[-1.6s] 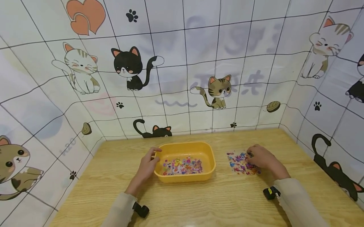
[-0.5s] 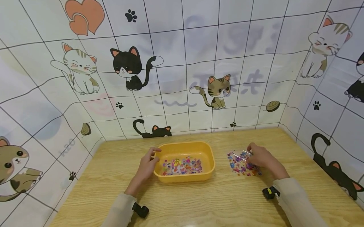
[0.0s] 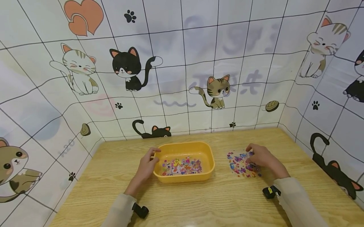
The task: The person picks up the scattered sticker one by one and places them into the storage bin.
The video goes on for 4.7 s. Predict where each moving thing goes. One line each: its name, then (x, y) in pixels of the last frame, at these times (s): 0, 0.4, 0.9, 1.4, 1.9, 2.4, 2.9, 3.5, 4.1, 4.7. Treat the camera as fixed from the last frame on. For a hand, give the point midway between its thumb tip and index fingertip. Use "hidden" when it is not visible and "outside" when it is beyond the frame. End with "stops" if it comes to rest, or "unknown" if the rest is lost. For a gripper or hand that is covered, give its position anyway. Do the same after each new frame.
clear sticker sheet with pink and blue stickers: (244, 164) (244, 165) (243, 165) (243, 165) (242, 165) (243, 164) (243, 161) (243, 158) (244, 155) (242, 153)
right hand: (249, 156) (251, 156) (252, 155) (251, 155) (251, 153) (251, 149) (250, 145) (250, 142) (251, 139) (252, 136)

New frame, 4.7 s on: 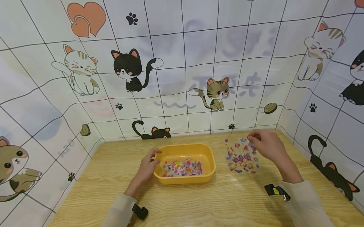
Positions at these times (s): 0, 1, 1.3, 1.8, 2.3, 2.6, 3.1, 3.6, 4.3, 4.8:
clear sticker sheet with pink and blue stickers: (241, 154) (230, 146) (227, 145) (222, 144) (218, 143) (216, 143) (213, 145) (208, 145) (200, 145) (194, 144)
right hand: (251, 137) (237, 129) (234, 127) (228, 127) (223, 126) (220, 127) (216, 130) (211, 129) (203, 130) (195, 128)

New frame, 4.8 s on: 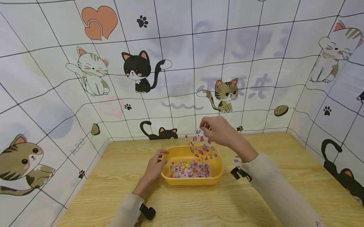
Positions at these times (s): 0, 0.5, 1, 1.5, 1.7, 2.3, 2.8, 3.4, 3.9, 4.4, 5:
clear sticker sheet with pink and blue stickers: (201, 146) (195, 149) (186, 154) (184, 160) (185, 161) (188, 161) (190, 163) stops
right hand: (203, 130) (196, 133) (191, 140) (189, 146) (190, 147) (194, 149) (199, 151) stops

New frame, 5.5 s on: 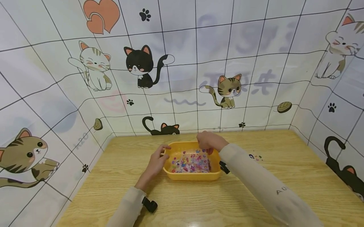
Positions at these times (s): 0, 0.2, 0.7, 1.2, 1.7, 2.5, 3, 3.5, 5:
right hand: (203, 147) (202, 146) (204, 147) (204, 150) (204, 151) (224, 139) (255, 151) (257, 155) (257, 155)

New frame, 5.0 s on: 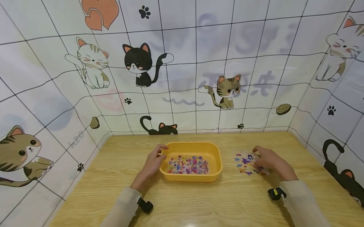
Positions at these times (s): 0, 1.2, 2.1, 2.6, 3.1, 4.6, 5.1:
clear sticker sheet with purple number stickers: (250, 164) (249, 167) (249, 167) (248, 168) (239, 177) (246, 176) (247, 167)

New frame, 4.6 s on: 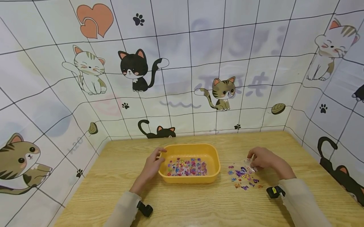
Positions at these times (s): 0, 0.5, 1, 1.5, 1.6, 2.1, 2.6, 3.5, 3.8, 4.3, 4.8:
clear sticker sheet with purple number stickers: (243, 176) (245, 167) (246, 162) (245, 157) (245, 156) (242, 152) (242, 150) (232, 145) (228, 147) (221, 147) (216, 149)
right hand: (252, 163) (254, 156) (255, 149) (255, 144) (255, 143) (256, 141) (254, 138) (249, 134) (244, 137) (236, 138) (230, 139)

